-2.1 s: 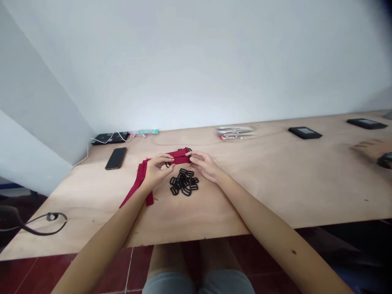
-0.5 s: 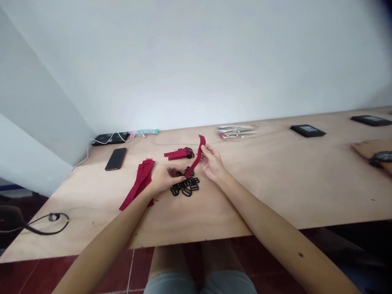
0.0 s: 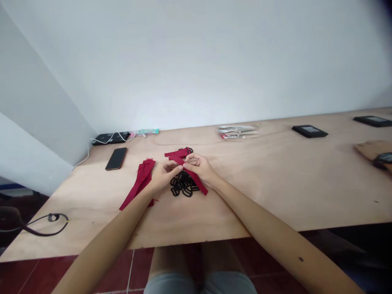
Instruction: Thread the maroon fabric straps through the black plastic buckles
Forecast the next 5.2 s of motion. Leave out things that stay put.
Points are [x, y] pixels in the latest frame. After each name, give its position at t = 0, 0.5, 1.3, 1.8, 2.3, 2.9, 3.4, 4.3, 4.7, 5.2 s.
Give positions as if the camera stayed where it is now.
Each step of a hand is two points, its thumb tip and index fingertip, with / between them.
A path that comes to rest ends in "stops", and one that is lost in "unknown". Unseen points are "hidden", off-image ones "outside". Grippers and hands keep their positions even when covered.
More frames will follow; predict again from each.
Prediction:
maroon fabric strap: [189, 171] [162, 166] [151, 181] [149, 183] hidden hidden hidden hidden hidden hidden
maroon fabric strap: hidden [179, 156] [179, 156] [179, 156] [177, 156] [178, 158] [183, 164] [185, 162] [192, 157] [193, 159]
black plastic loop buckle: hidden hidden hidden hidden [190, 154] [188, 159] [190, 166] hidden hidden hidden
left hand: [184, 166]/[184, 169] [163, 153]/[163, 155] [149, 176]/[149, 172] [152, 178]/[152, 174] [167, 158]/[170, 153] [180, 161]/[179, 161] [178, 163]/[178, 157] [182, 161]/[181, 159] [182, 162]/[182, 158] [184, 164]/[181, 160]
right hand: [183, 165]/[186, 162] [192, 158]/[189, 152] [191, 160]/[187, 154] [189, 158]/[186, 155] [187, 158]/[184, 151] [185, 164]/[180, 156] [181, 167]/[180, 160] [183, 166]/[180, 159] [191, 151]/[185, 155] [182, 163]/[182, 157]

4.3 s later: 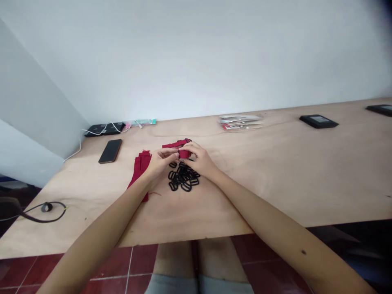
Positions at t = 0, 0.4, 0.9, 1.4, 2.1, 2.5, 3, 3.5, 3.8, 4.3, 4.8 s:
maroon fabric strap: [184, 154] [191, 150] [192, 151] [177, 143] [181, 151] [189, 147] [203, 146] [180, 153] [141, 156] [135, 179] hidden
black plastic slider buckle: [179, 154] [179, 154] [175, 154] [167, 150] [176, 155] [176, 154] [181, 169] hidden hidden hidden hidden
left hand: [180, 154]/[179, 151] [180, 154]/[180, 150] [182, 157]/[179, 153] [169, 150]/[167, 145] [174, 156]/[176, 151] [180, 159]/[179, 149] [186, 176]/[189, 166] [177, 149]/[176, 153] [147, 144]/[147, 145] [154, 163]/[155, 162] [174, 160]/[175, 166]
right hand: [181, 159]/[178, 152] [190, 143]/[183, 147] [180, 156]/[180, 150] [198, 139]/[198, 135] [193, 142]/[185, 149] [189, 147]/[191, 148] [199, 139]/[202, 136] [187, 148]/[186, 151] [188, 152]/[181, 150] [186, 152]/[181, 151] [195, 157]/[187, 160]

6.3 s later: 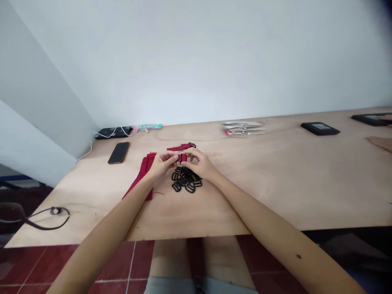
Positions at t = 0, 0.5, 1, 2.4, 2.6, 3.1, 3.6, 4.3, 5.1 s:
maroon fabric strap: [182, 158] [183, 157] [184, 158] [183, 152] [174, 155] [178, 154] [204, 146] [181, 157] [139, 179]
black plastic slider buckle: [181, 158] [182, 157] [179, 159] [168, 157] [169, 150] [175, 155] [176, 159] hidden hidden
black plastic loop buckle: [189, 158] hidden hidden [196, 148] [189, 171] hidden hidden hidden hidden
left hand: [179, 157]/[179, 156] [183, 164]/[182, 153] [184, 164]/[181, 158] [177, 158]/[173, 156] [170, 152]/[168, 148] [175, 154]/[174, 150] [182, 162]/[179, 156] [180, 156]/[177, 163] [157, 157]/[155, 156]
right hand: [182, 162]/[180, 154] [182, 162]/[183, 155] [183, 164]/[183, 156] [195, 152]/[195, 143] [196, 152]/[196, 143] [189, 153]/[185, 159] [210, 142]/[214, 152] [187, 157]/[193, 166] [192, 150]/[199, 161]

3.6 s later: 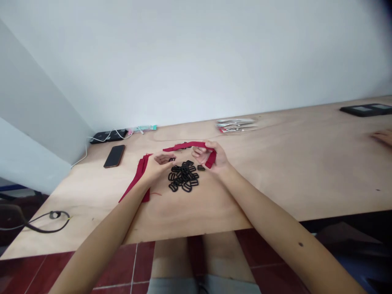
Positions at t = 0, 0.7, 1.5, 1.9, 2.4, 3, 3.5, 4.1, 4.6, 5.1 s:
maroon fabric strap: [197, 145] [176, 157] [136, 182] hidden hidden hidden hidden hidden hidden hidden
maroon fabric strap: hidden [177, 148] [177, 148] [181, 146] [180, 151] [176, 163] [177, 161] [179, 162] [179, 160] [181, 156]
black plastic slider buckle: hidden hidden hidden hidden [181, 152] [175, 164] [176, 161] [178, 162] [176, 160] [174, 158]
black plastic loop buckle: hidden hidden hidden [189, 146] [185, 152] [186, 163] [188, 162] [190, 162] hidden hidden
left hand: [177, 162]/[174, 156] [174, 156]/[172, 163] [153, 159]/[150, 158] [182, 148]/[180, 146] [175, 152]/[173, 152] [176, 162]/[175, 162] [176, 160]/[176, 156] [179, 163]/[176, 158] [178, 161]/[176, 156] [175, 158]/[174, 155]
right hand: [203, 141]/[208, 150] [182, 157]/[189, 165] [187, 149]/[194, 160] [188, 148]/[194, 161] [182, 158]/[181, 147] [178, 167]/[174, 160] [179, 165]/[176, 156] [180, 165]/[179, 161] [178, 164]/[175, 158] [184, 153]/[179, 154]

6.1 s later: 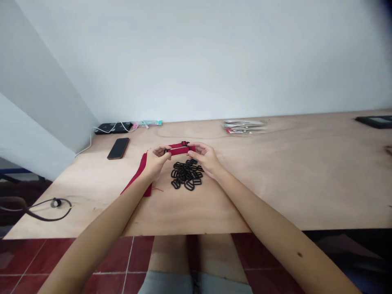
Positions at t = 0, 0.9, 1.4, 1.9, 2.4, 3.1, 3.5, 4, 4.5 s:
maroon fabric strap: [180, 150] [171, 153] [197, 146] [197, 144] [176, 152] [180, 157] [156, 156] [144, 174] hidden
black plastic slider buckle: [167, 151] [175, 154] [170, 150] [180, 153] hidden hidden hidden hidden hidden
left hand: [173, 153]/[170, 149] [173, 155]/[174, 149] [169, 150]/[170, 145] [185, 162]/[187, 158] [170, 148]/[170, 149] [185, 163]/[181, 153] [151, 143]/[146, 135] [164, 154]/[165, 143] [180, 145]/[179, 144]
right hand: [187, 153]/[188, 146] [184, 155]/[181, 154] [211, 140]/[210, 149] [202, 142]/[197, 146] [186, 154]/[180, 156] [180, 161]/[177, 159] [180, 161]/[175, 160] [180, 165]/[174, 165] [191, 148]/[189, 153]

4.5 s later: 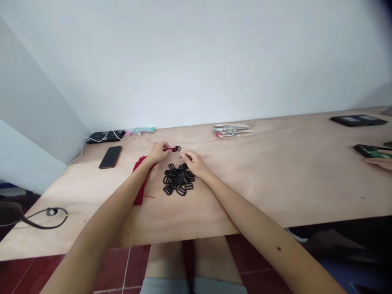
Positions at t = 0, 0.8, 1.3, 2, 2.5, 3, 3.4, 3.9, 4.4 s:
maroon fabric strap: [170, 149] [168, 167] [170, 167] [166, 165] [173, 165] [176, 162] [166, 158] [158, 155] [168, 166]
black plastic slider buckle: [174, 149] [170, 167] [171, 166] [170, 164] [170, 165] [165, 166] [156, 161] [153, 155] [170, 167]
black plastic loop buckle: [178, 149] hidden hidden hidden hidden hidden [182, 153] [183, 168] hidden
left hand: [172, 151]/[170, 150] [172, 169]/[171, 172] [172, 166]/[172, 168] [176, 169]/[175, 160] [176, 170]/[176, 159] [175, 169]/[173, 160] [167, 162]/[163, 157] [153, 151]/[153, 152] [171, 166]/[172, 161]
right hand: [182, 154]/[180, 158] [171, 172]/[168, 163] [171, 171]/[170, 164] [173, 168]/[175, 160] [174, 170]/[181, 167] [174, 167]/[175, 160] [181, 156]/[183, 150] [175, 174]/[171, 167] [174, 168]/[176, 170]

